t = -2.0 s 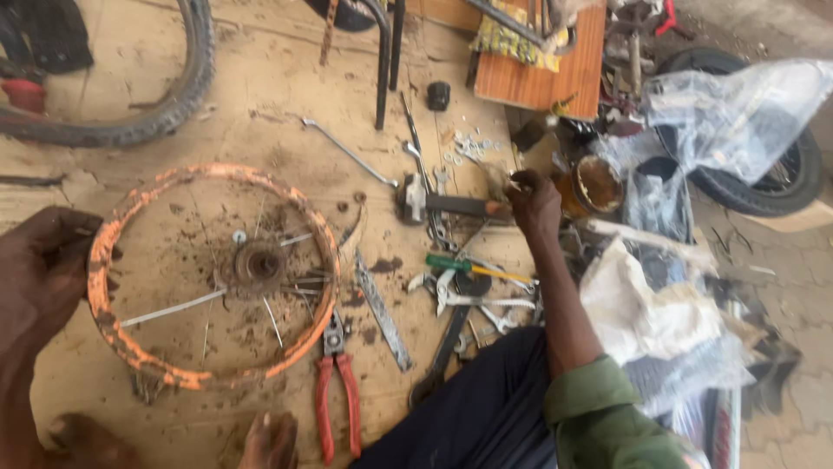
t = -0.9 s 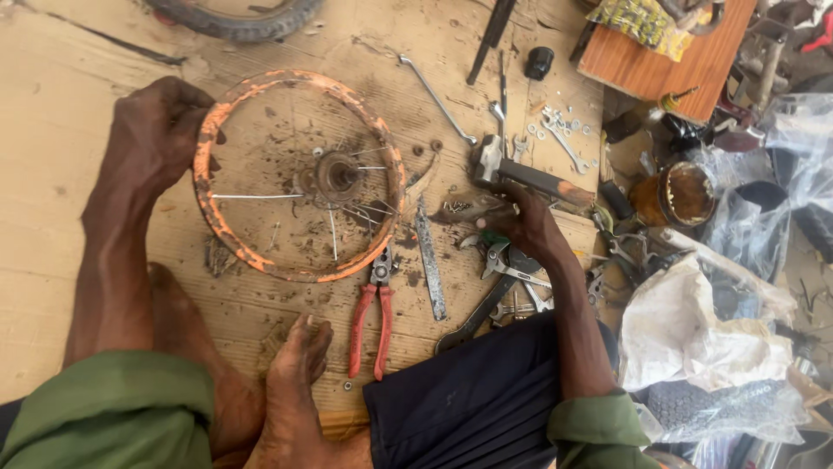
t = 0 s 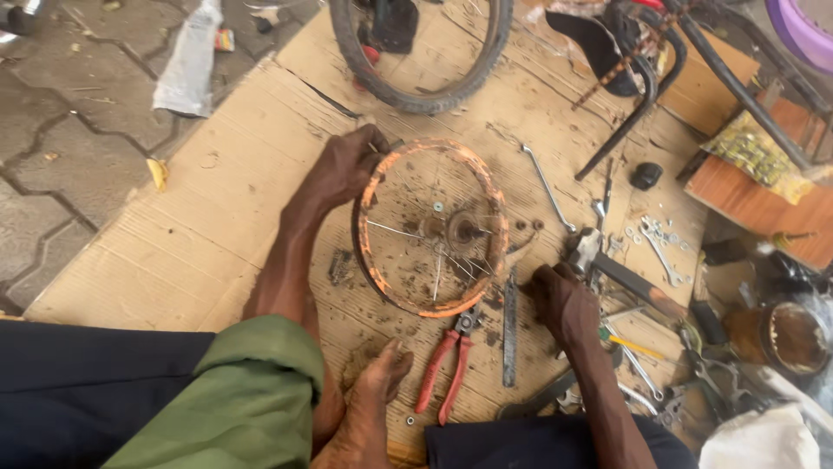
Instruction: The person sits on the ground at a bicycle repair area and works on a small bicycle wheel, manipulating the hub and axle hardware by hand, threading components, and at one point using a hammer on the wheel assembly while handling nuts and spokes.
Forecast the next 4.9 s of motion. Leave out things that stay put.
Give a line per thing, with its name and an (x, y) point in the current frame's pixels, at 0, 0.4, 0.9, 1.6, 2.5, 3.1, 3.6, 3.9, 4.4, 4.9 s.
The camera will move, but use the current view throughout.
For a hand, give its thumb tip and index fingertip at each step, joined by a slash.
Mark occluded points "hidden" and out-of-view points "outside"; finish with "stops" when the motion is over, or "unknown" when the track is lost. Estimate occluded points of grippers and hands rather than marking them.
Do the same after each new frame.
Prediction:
short grey metal rod: hidden hidden hidden hidden hidden hidden (394, 146) (389, 149) (380, 154) (370, 160)
left hand: (383, 159)/(380, 156) (387, 158)/(385, 156) (389, 157)/(389, 149) (389, 154)/(394, 149) (390, 162)/(397, 154) (391, 158)/(395, 154) (392, 160)/(398, 153) (392, 160)/(398, 154) (391, 138)/(394, 140) (421, 145)/(438, 144)
right hand: (530, 283)/(535, 283) (546, 274)/(549, 273) (530, 270)/(527, 265) (480, 284)/(479, 277) (460, 297)/(456, 291) (459, 297)/(454, 294) (457, 298)/(454, 293) (458, 297)/(454, 292) stops

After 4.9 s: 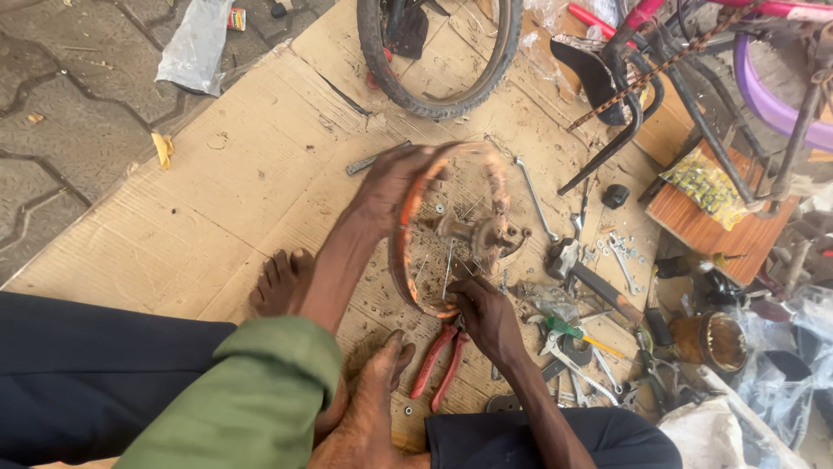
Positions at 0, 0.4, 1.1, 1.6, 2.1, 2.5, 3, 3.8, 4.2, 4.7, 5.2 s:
small rusty orange bicycle wheel: (452, 229) (486, 230) (512, 261) (507, 260) (513, 268) (509, 266) (506, 261) stops
left hand: (435, 151)/(448, 151) (511, 174)/(532, 186) (546, 262)/(555, 253) (532, 240)/(541, 246) (542, 262)/(552, 259) (545, 260)/(555, 258) (541, 250)/(552, 250) (538, 249)/(548, 249) (533, 246)/(542, 249) (540, 242)/(558, 259) (533, 243)/(547, 257)
right hand: (457, 294)/(452, 289) (501, 279)/(501, 274) (571, 264)/(575, 261) (566, 263)/(573, 257) (576, 265)/(581, 258) (566, 264)/(570, 255) (558, 255)/(566, 247) (556, 254)/(560, 249) (551, 250)/(551, 250) (547, 260)/(561, 250) (546, 258)/(559, 247)

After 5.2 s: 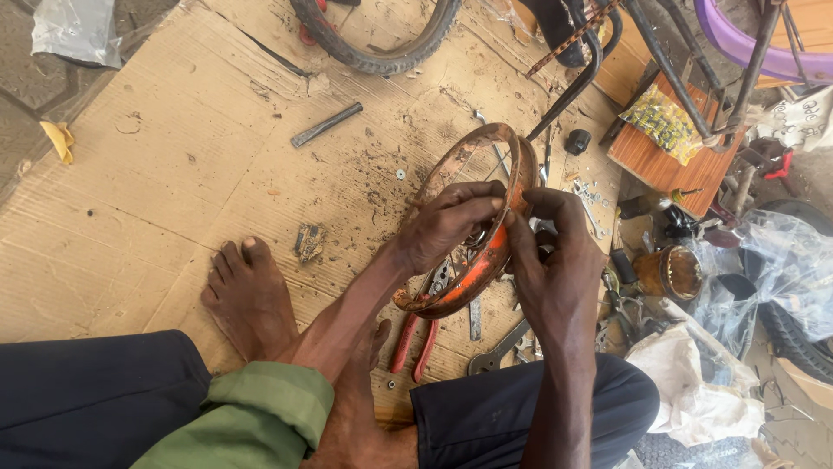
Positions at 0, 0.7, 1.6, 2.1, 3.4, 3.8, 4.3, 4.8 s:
small rusty orange bicycle wheel: (469, 220) (464, 217) (440, 189) (378, 171) (347, 171) stops
round silver spoke key: hidden hidden (503, 222) (447, 186) (297, 131) (308, 129) (307, 126) (300, 130)
left hand: (499, 201)/(514, 214) (493, 191)/(505, 208) (428, 115)/(450, 130) (346, 91)/(360, 88) (283, 96)/(299, 90) (290, 97)/(305, 93) stops
right hand: (514, 216)/(526, 202) (515, 210)/(515, 194) (482, 231)/(507, 203) (426, 202)/(453, 169) (292, 135)/(301, 117) (298, 129)/(319, 124) (298, 133)/(316, 129) (300, 134)/(313, 132)

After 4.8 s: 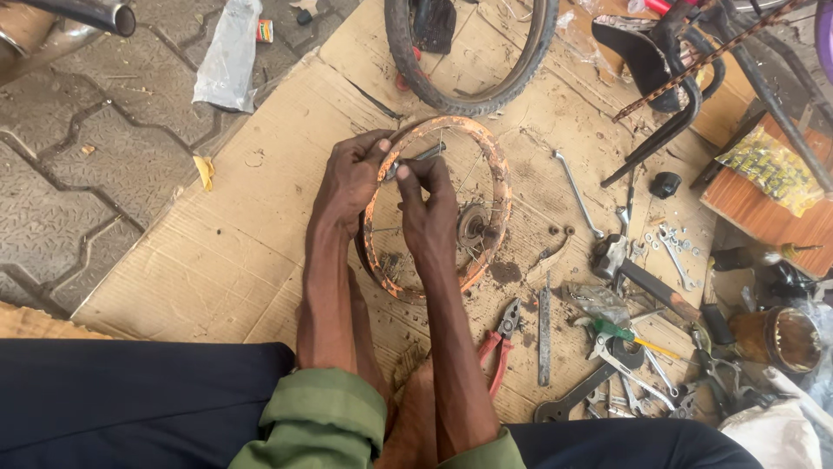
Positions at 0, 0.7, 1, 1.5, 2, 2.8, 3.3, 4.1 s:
small rusty orange bicycle wheel: (435, 208) (435, 221) (429, 227) (476, 180) (467, 176) (467, 174) (460, 176) (460, 175)
round silver spoke key: (393, 171) (407, 193) (397, 194) (488, 157) (483, 144) (476, 125) (462, 126) (463, 125)
left hand: (388, 141)/(401, 139) (427, 159)/(428, 118) (422, 155)/(423, 129) (494, 138)/(514, 103) (482, 109)/(485, 100) (468, 96)/(482, 90) (459, 99)/(478, 91) (454, 101)/(466, 90)
right hand: (393, 174)/(404, 172) (389, 199)/(398, 175) (394, 193)/(397, 182) (478, 161)/(495, 147) (465, 133)/(466, 111) (473, 138)/(481, 128) (450, 120)/(460, 116) (448, 112)/(454, 109)

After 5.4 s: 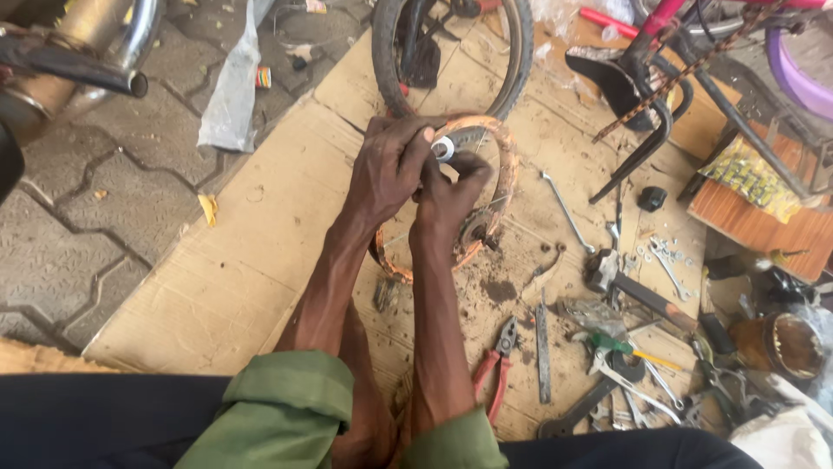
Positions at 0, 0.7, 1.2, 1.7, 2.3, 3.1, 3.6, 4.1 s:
small rusty orange bicycle wheel: (445, 201) (448, 200) (444, 199) (442, 198) (439, 194) (442, 209) (433, 211) (430, 212)
round silver spoke key: (442, 149) (449, 153) (440, 150) (434, 148) (446, 180) (526, 159) (460, 158) (459, 159)
left hand: (426, 130)/(442, 123) (430, 132)/(444, 123) (423, 130)/(435, 124) (415, 126)/(430, 123) (412, 123)/(426, 119) (434, 158)/(431, 144) (438, 163)/(440, 129) (425, 166)/(457, 132)
right hand: (433, 148)/(448, 153) (435, 147)/(450, 146) (428, 152)/(448, 157) (431, 155)/(438, 151) (420, 172)/(435, 181) (503, 160)/(528, 156) (453, 167)/(456, 156) (467, 170)/(462, 151)

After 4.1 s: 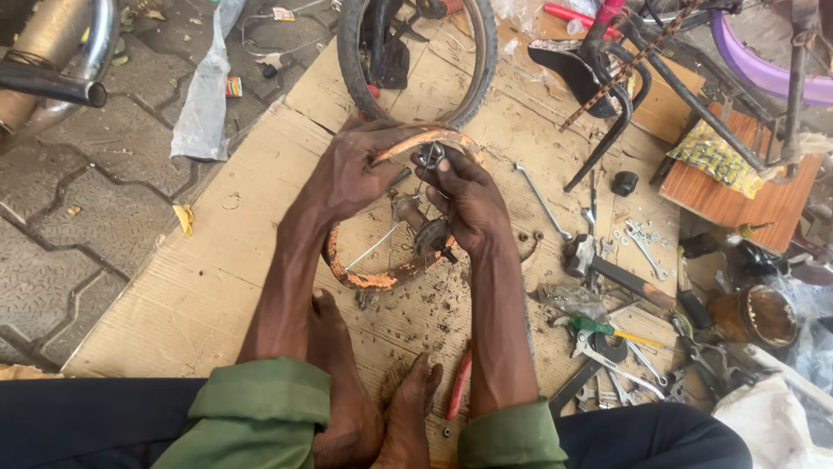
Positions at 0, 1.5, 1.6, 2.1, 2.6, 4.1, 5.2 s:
small rusty orange bicycle wheel: (405, 207) (405, 211) (404, 215) (393, 213) (421, 192) (393, 194) (383, 188)
round silver spoke key: (431, 155) (430, 158) (427, 157) (410, 155) (477, 168) (411, 146) (394, 129)
left hand: (394, 162)/(423, 126) (411, 160)/(431, 133) (426, 150)/(439, 141) (411, 132)/(411, 138) (415, 179)/(428, 138) (413, 107)/(407, 132) (396, 98)/(394, 102)
right hand: (439, 165)/(433, 147) (434, 154)/(437, 156) (438, 160)/(433, 159) (396, 164)/(404, 167) (462, 172)/(476, 165) (398, 153)/(421, 153) (394, 133)/(400, 143)

